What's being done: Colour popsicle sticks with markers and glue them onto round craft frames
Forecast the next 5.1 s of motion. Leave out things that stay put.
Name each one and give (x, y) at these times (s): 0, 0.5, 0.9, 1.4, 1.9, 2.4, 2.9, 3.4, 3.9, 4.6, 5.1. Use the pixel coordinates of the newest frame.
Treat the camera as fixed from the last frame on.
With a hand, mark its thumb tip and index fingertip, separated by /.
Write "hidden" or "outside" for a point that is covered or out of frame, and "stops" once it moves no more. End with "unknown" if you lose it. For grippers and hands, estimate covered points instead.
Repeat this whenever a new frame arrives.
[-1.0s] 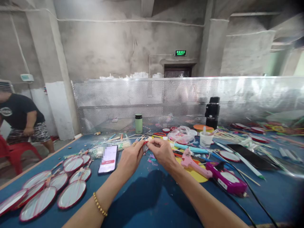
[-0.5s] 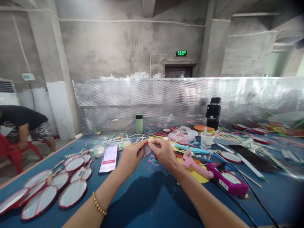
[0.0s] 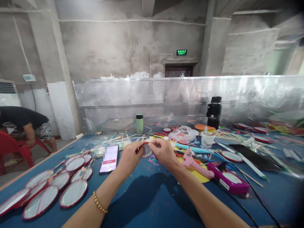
round red-rimmed craft frame: (147, 150) (147, 150) (147, 150) (145, 150) (141, 150) (139, 149) (136, 144) (138, 144) (140, 146) stops
left hand: (141, 148)/(148, 143) (144, 148)/(150, 143) (143, 146)/(148, 142) (140, 146)/(146, 142) (137, 147)/(142, 143) (137, 146)/(134, 150) (134, 142)/(133, 145) (134, 143)/(133, 146) (137, 144)/(136, 148) stops
right hand: (149, 144)/(151, 149) (150, 142)/(151, 147) (148, 144)/(150, 149) (147, 145)/(150, 153) (158, 138)/(158, 144) (157, 149)/(158, 151) (157, 152)/(158, 146) (159, 148)/(159, 143) (154, 148)/(155, 143) (156, 151)/(157, 146) (152, 152)/(152, 147)

